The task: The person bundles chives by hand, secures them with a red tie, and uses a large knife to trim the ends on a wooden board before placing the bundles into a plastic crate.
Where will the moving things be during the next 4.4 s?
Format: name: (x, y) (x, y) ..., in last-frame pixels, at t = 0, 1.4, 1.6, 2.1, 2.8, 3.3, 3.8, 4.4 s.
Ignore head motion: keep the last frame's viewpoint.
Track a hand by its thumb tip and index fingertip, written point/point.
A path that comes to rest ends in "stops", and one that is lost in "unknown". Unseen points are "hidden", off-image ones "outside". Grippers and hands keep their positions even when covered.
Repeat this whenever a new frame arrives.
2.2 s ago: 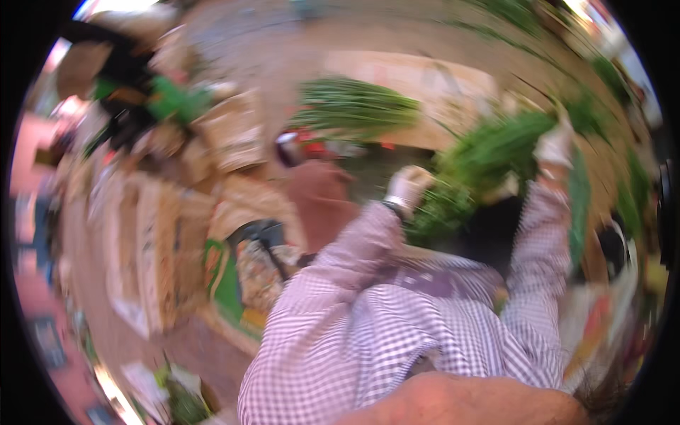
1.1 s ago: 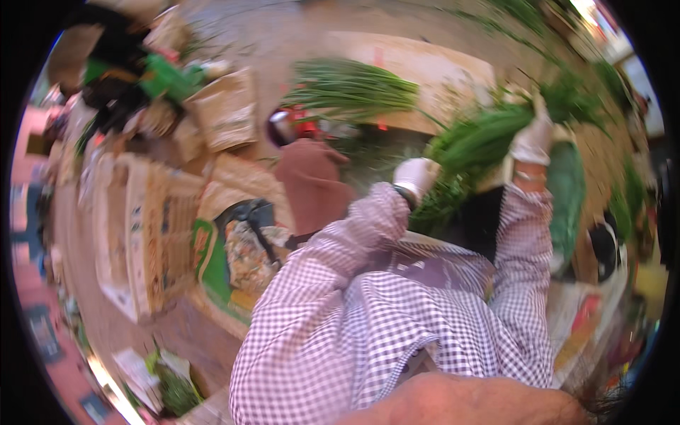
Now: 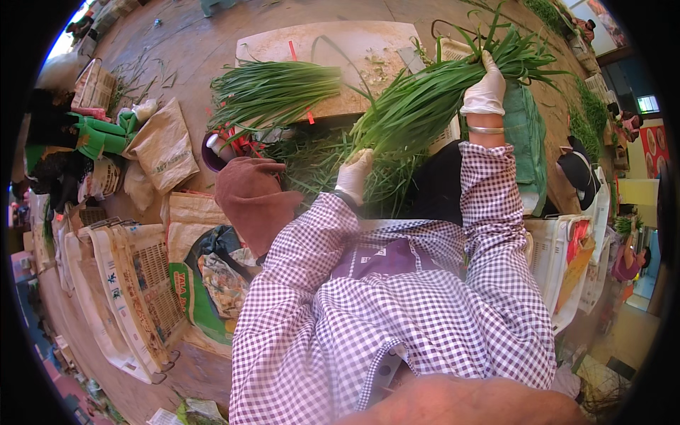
left hand: (365, 151)/(369, 150) (362, 150)/(354, 146) (356, 149)/(351, 147) (376, 169)/(371, 162) (374, 151)/(378, 148) (369, 163)/(370, 163) (360, 152)/(366, 154) (394, 167)/(388, 159)
right hand: (488, 51)/(481, 51) (494, 51)/(488, 50) (496, 50)/(488, 50) (507, 52)/(501, 51) (498, 52)/(492, 50) (501, 49)/(496, 49) (504, 49)/(495, 50) (501, 46)/(490, 49)

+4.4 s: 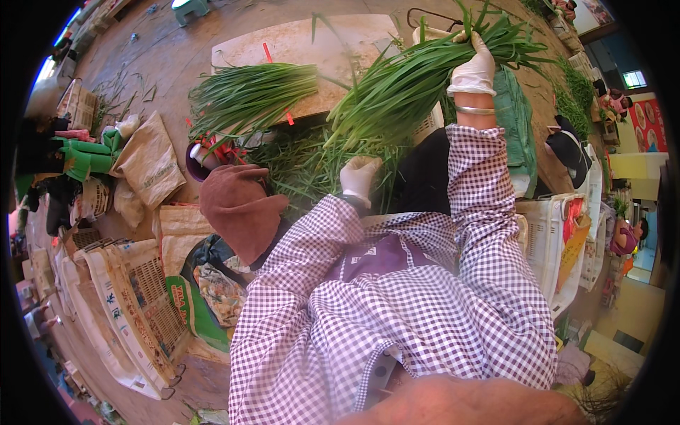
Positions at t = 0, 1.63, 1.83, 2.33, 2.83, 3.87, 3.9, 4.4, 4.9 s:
bunch of long green chives: (418, 80) (401, 87) (403, 88) (408, 85) (414, 81) (233, 163) (228, 169) (212, 198) (196, 198)
left hand: (380, 164)/(373, 156) (382, 206)/(382, 191) (364, 202)/(361, 197) (349, 178)/(366, 169) (340, 153)/(323, 138) (164, 163)/(169, 151) (151, 172)/(159, 162) (139, 211)/(147, 212) (119, 198)/(128, 204)
right hand: (477, 31)/(466, 35) (446, 38)/(440, 38) (449, 37)/(443, 38) (463, 36)/(455, 37) (460, 37)/(446, 34) (342, 112)/(333, 102) (349, 117)/(343, 113) (309, 152)/(269, 147) (321, 175)/(308, 168)

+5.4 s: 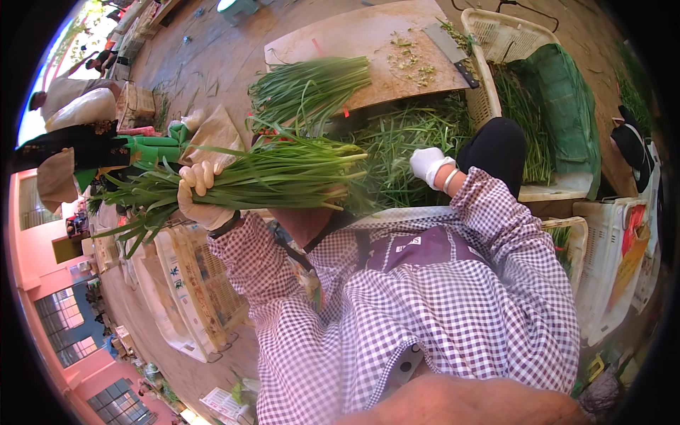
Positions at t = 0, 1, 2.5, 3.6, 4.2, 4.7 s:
bunch of long green chives: (253, 177) (254, 186) (267, 203) (276, 202) stops
left hand: (181, 182)/(191, 190) (176, 199)/(185, 207) (187, 216)/(193, 219) (197, 216)/(202, 217) stops
right hand: (415, 174)/(416, 163) (366, 157)/(362, 137) (361, 175)/(333, 164) (352, 153)/(355, 148) (400, 145)/(408, 138) (387, 157)/(387, 165)

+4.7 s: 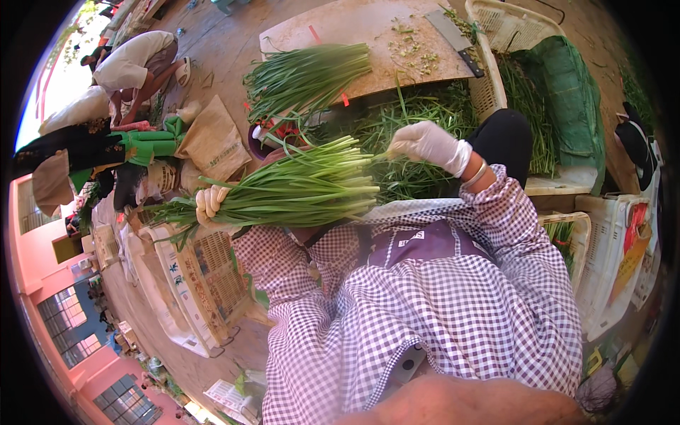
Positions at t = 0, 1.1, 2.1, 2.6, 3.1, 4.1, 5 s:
left hand: (198, 212)/(204, 214) (218, 216)/(216, 209) (214, 214)/(214, 199) (218, 212)/(215, 195) (222, 208)/(219, 193) stops
right hand: (391, 147)/(391, 155) (367, 158)/(364, 146) (424, 121)/(425, 118) (394, 137)/(396, 134) (371, 148)/(367, 146) (389, 130)/(393, 127) (355, 185)/(353, 176)

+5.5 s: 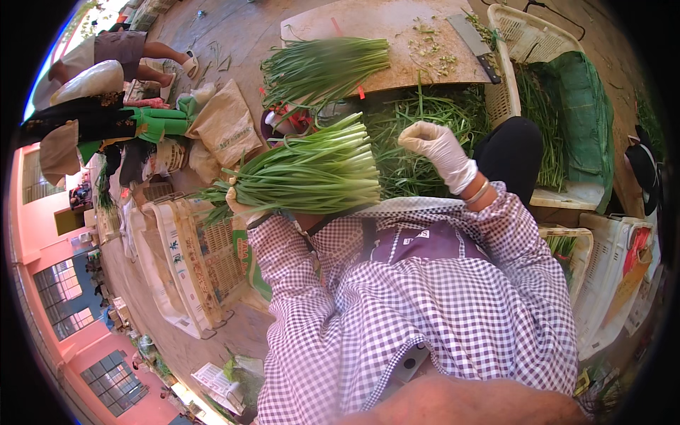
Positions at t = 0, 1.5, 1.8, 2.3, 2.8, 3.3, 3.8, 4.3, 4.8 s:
bunch of long green chives: (292, 175) (296, 169) (295, 172) (298, 169) (297, 171) (297, 174) (291, 195) (285, 191) (263, 197)
left hand: (232, 189)/(233, 179) (237, 189)/(239, 179) (237, 192)/(238, 182) (237, 190)/(239, 179) (236, 193)/(237, 183) (238, 191)/(239, 181) (216, 206)/(219, 201) (212, 203)/(216, 195) (209, 207)/(216, 194)
right hand: (404, 142)/(402, 140) (370, 159)/(371, 159) (414, 153)/(412, 151) (409, 145)/(401, 134) (365, 164)/(361, 158) (451, 104)/(451, 93) (399, 152)/(401, 154) (383, 133)/(377, 126) (347, 225)/(324, 164)

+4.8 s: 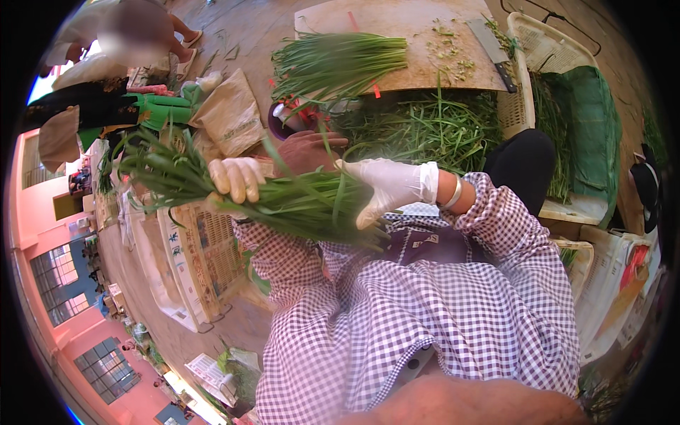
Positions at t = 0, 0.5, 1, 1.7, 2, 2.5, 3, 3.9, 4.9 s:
bunch of long green chives: (274, 194) (345, 87) (503, 102) (480, 115) (471, 114) (455, 122) (465, 84) (330, 56) (340, 56)
left hand: (217, 203)/(224, 190) (357, 38)/(350, 24) (367, 112)/(372, 111) (435, 182)/(474, 164) (434, 181)/(474, 167) (469, 165)/(470, 150) (490, 147)/(481, 124) (389, 75)/(380, 49) (382, 77)/(376, 32)
right hand: (359, 227)/(338, 162) (338, 131)/(323, 96) (541, 78)/(530, 70) (481, 111)/(461, 89) (505, 110)/(477, 108) (458, 182)/(455, 161) (466, 177)/(483, 139) (389, 62)/(385, 48) (412, 31)/(414, 28)

